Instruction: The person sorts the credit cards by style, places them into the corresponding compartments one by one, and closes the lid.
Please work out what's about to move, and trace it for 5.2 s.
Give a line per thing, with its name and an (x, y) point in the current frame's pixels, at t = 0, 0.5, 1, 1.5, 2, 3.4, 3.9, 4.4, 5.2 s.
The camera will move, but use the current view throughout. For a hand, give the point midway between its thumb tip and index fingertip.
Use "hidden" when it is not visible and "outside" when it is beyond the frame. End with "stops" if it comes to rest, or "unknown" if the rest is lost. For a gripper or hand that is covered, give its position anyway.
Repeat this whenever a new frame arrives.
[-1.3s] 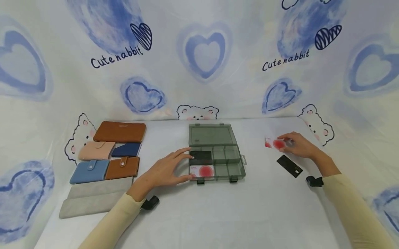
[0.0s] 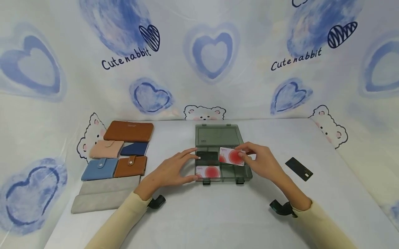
red and white credit card: (232, 156) (217, 170) (209, 171) stops
black credit card: (299, 169) (299, 169) (299, 169) (299, 169) (299, 169) (301, 165) (294, 161) (254, 149) (211, 153)
right hand: (237, 154) (222, 168) (214, 175) (216, 178) (255, 159) (310, 172) (305, 162) (263, 148) (216, 151)

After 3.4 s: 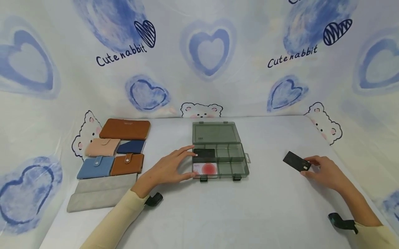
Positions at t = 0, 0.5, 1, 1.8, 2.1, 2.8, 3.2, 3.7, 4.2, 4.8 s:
black credit card: (297, 162) (290, 158) (251, 146) (208, 151) (206, 153) stops
right hand: (305, 168) (301, 159) (260, 146) (213, 149) (211, 152) (214, 153) (243, 121) (240, 127) (244, 119) (244, 151)

